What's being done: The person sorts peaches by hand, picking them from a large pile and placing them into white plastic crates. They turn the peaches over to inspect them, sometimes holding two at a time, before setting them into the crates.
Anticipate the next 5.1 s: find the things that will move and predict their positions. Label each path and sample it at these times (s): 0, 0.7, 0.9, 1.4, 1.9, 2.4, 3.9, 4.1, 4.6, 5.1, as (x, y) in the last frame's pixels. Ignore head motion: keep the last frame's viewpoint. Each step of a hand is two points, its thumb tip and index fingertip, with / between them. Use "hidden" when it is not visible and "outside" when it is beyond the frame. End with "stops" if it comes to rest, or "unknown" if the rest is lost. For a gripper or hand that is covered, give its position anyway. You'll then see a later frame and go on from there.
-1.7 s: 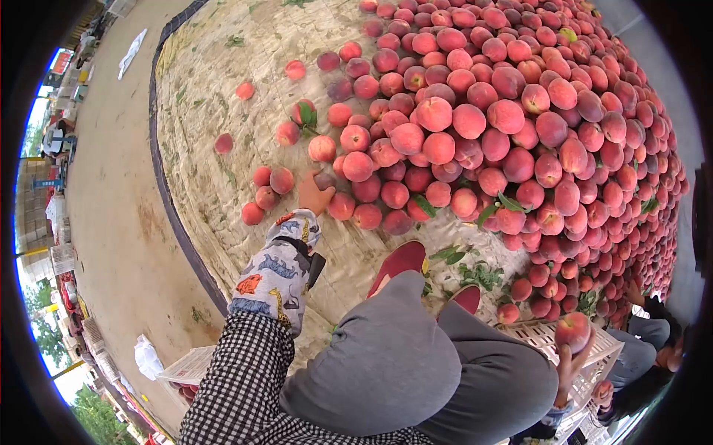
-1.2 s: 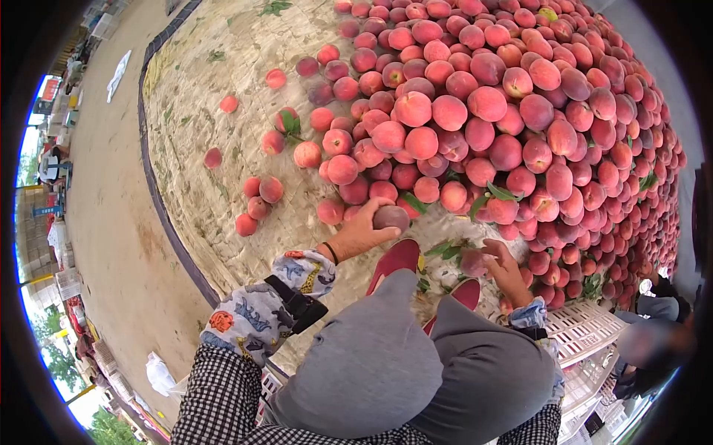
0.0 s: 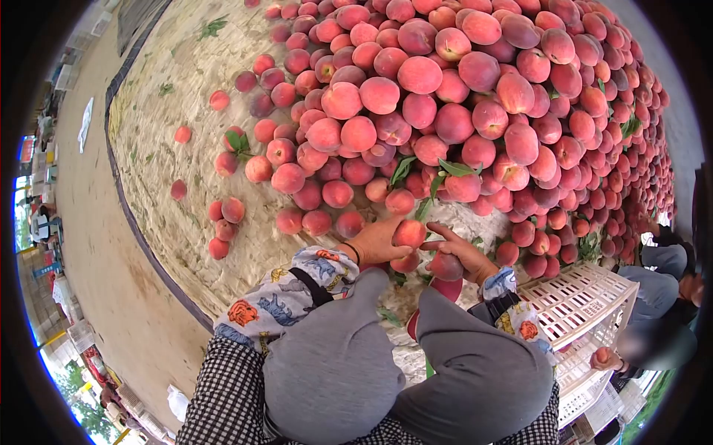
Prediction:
dark purple-red peach: (446, 267) (462, 271) (468, 274) (495, 276) (569, 396) hidden hidden hidden hidden hidden
red peach: (409, 234) (457, 239) (466, 242) (510, 242) (600, 392) hidden hidden hidden hidden hidden
red peach: (400, 201) (402, 225) (438, 251) (477, 242) (590, 377) hidden hidden hidden hidden hidden
orange-red peach: (378, 190) (378, 190) (378, 190) (383, 200) (281, 230) (239, 368) hidden hidden hidden hidden
left hand: (410, 251)/(406, 218) (410, 233)/(407, 216) (429, 241)/(429, 240) (386, 209)/(388, 187) (268, 227)/(303, 224) (200, 423)/(286, 383) (156, 249)/(164, 234) (180, 271)/(186, 262) (234, 284)/(233, 276) (275, 281)/(268, 273)
right hand: (442, 243)/(429, 228) (480, 231)/(446, 232) (492, 233)/(449, 232) (532, 240)/(493, 226) (605, 396)/(602, 365) (558, 381)/(556, 368) (551, 411)/(558, 411) (552, 409)/(561, 404) (557, 374)/(561, 366) (561, 340)/(563, 342)

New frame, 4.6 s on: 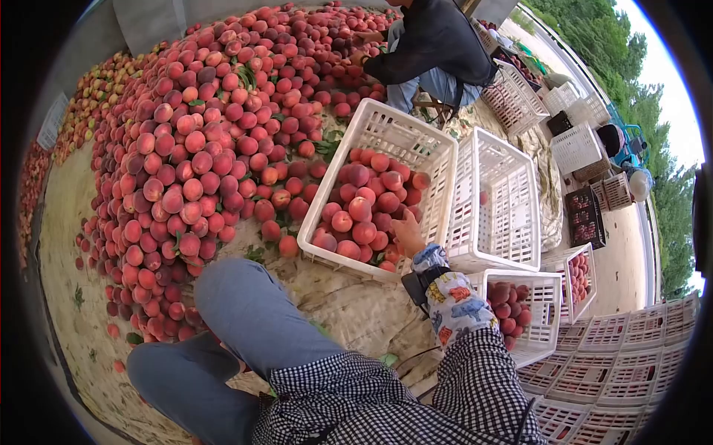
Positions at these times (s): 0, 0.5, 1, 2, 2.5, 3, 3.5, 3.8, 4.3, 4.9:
pink-red peach: (164, 374) (164, 374) (164, 374) (164, 374) (164, 374) (163, 372) (166, 334) (172, 313) (159, 302) (118, 322)
dull red peach: (172, 388) (172, 388) (172, 388) (172, 388) (172, 388) (181, 361) (195, 324) (199, 312) (201, 312) (183, 334)
bright red peach: (182, 403) (182, 403) (182, 403) (182, 403) (182, 403) (182, 403) (182, 403) (175, 397) (166, 375) (88, 389)
orange-red peach: (162, 384) (162, 384) (162, 384) (162, 384) (162, 384) (162, 384) (162, 384) (162, 384) (157, 372) (75, 357)
left hand: (186, 403)/(190, 404) (189, 378)/(191, 381) (194, 377)/(197, 380) (205, 398)/(207, 397) (182, 388)/(177, 391) (160, 367)/(170, 380) (167, 377)/(157, 381) (174, 389)/(173, 396) (152, 370)/(157, 370) (70, 369)/(72, 347)
right hand: (392, 221)/(399, 211) (408, 198)/(417, 195) (392, 199)/(405, 188) (370, 199)/(370, 186) (213, 177)/(219, 165) (139, 311)/(142, 313) (160, 320)/(164, 335) (168, 298)/(169, 311) (162, 286)/(155, 303) (123, 296)/(109, 323)

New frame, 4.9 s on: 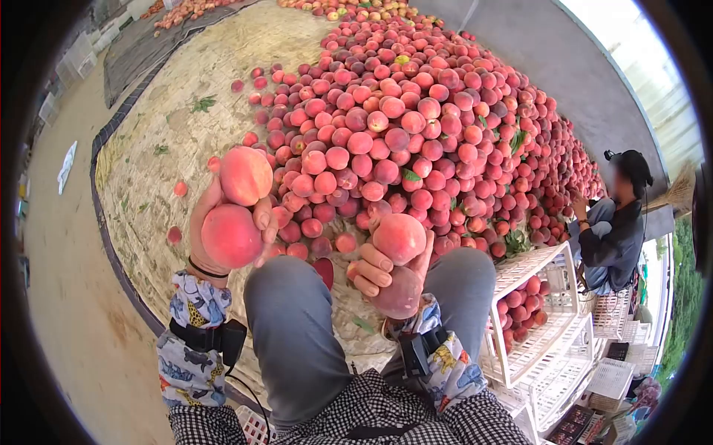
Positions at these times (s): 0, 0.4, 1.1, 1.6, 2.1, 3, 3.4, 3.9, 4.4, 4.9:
pink-red peach: (399, 238) (539, 297) (538, 351) (535, 430) (490, 398) hidden hidden hidden hidden hidden
bright red peach: (232, 236) (486, 320) (548, 330) (546, 337) (542, 340) (535, 339) (526, 357) (519, 334) hidden hidden
orange-red peach: (245, 176) (488, 255) (552, 305) (553, 312) (549, 313) (543, 311) (542, 341) (532, 337) hidden hidden
pink-red peach: hidden hidden hidden hidden hidden hidden hidden hidden (400, 267) (380, 264)
left hand: (211, 174)/(263, 166) (489, 255)/(496, 254) (559, 298)/(550, 315) (560, 306)/(552, 319) (558, 308)/(548, 320) (552, 311)/(544, 311) (546, 340)/(545, 329) (545, 312)/(537, 311) (375, 178)/(376, 175) (381, 274)/(384, 251)
right hand: (431, 229)/(383, 225) (522, 318)/(548, 274) (544, 355)/(535, 345) (536, 428)/(531, 425) (494, 399)/(486, 394) (576, 405)/(574, 398) (549, 350)/(542, 331) (542, 341)/(528, 325) (531, 322)/(531, 317) (447, 274)/(447, 259)

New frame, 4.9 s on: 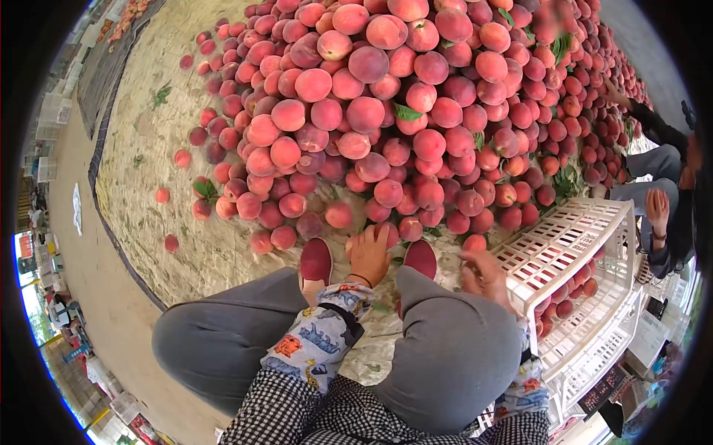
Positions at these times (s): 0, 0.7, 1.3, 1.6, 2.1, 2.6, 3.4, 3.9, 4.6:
pink-red peach: (387, 235) (396, 238) (475, 240) (558, 300) hidden hidden hidden hidden hidden
red peach: (411, 228) (410, 225) (492, 209) (601, 284) hidden hidden hidden hidden hidden
red peach: hidden hidden hidden hidden (471, 260) (427, 220) (427, 220) hidden hidden
mottled pink peach: hidden hidden hidden hidden hidden (383, 209) (404, 185) (466, 194) (626, 345)
deep red peach: hidden hidden hidden hidden (538, 228) (487, 189) (430, 198) (572, 256) hidden
red peach: hidden hidden hidden hidden (510, 230) (470, 199) (441, 229) (546, 305) (548, 349)
left hand: (386, 253)/(386, 225) (404, 251)/(390, 223) (461, 263)/(472, 223) (400, 216)/(405, 208) (439, 234)/(441, 234) (399, 221)/(381, 203) (402, 178)/(406, 177) (446, 173)/(480, 175) (645, 349)/(637, 324)
right hand: (467, 272)/(467, 252) (411, 240)/(417, 212) (521, 214)/(487, 206) (614, 287)/(588, 278) (508, 267)/(499, 250) (467, 202)/(481, 189) (442, 198)/(431, 197) (596, 280)/(550, 267) (566, 337)/(563, 330)

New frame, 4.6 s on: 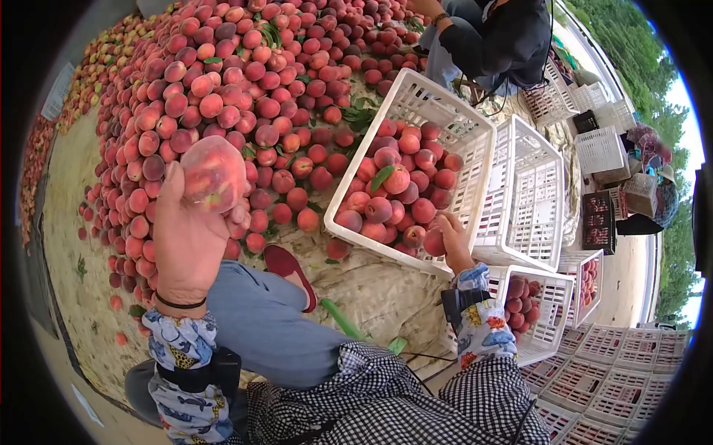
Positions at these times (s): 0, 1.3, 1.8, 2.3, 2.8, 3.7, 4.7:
pink-red peach: (338, 248) (335, 248) (320, 253) (289, 233) (280, 208) hidden hidden
left hand: (170, 168)/(218, 154) (203, 251)/(210, 249) (237, 265)/(239, 262) (254, 253)/(244, 241) (226, 254)/(227, 247) (232, 276)/(234, 264) (227, 296)/(227, 288)
right hand: (441, 217)/(438, 214) (334, 254)/(340, 250) (318, 251)/(322, 242) (292, 229)/(289, 228) (290, 207)/(281, 195) (545, 234)/(538, 219) (354, 259)/(346, 250)

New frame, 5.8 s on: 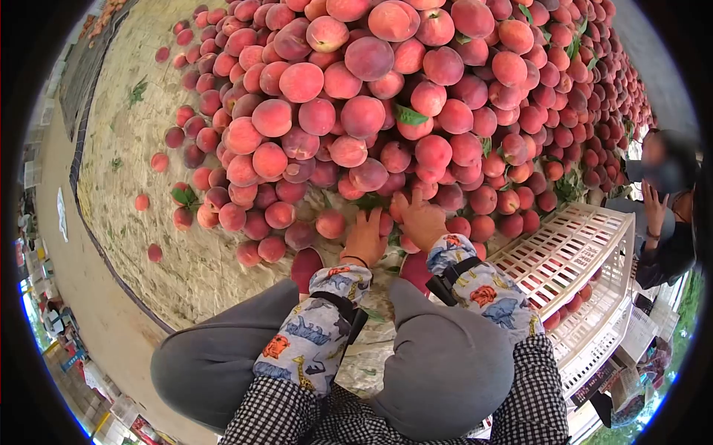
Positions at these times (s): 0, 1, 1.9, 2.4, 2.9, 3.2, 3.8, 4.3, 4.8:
pink peach: (382, 224) (440, 247) (521, 314) (611, 406) (568, 355) hidden hidden hidden hidden
dark red peach: (401, 208) (480, 236) (551, 414) hidden hidden hidden hidden hidden hidden
red peach: (330, 224) (330, 224) (330, 224) (330, 224) (330, 224) (330, 224) (330, 224) (341, 217) (331, 274)
small red peach: hidden hidden hidden hidden hidden (425, 270) (413, 242) (432, 246) hidden
left hand: (384, 238)/(377, 207) (446, 264)/(435, 231) (519, 322)/(512, 325) (605, 435)/(624, 388) (484, 375)/(493, 345) (331, 262)/(328, 251) (336, 241)/(314, 222) (345, 221)/(331, 202) (343, 253)/(339, 247)
right hand: (407, 220)/(402, 197) (513, 233)/(475, 216) (556, 418)/(555, 405) (584, 410)/(593, 383) (579, 362)/(578, 347) (563, 335)/(571, 324) (415, 264)/(417, 231) (434, 249)/(429, 232) (413, 229)/(437, 201)

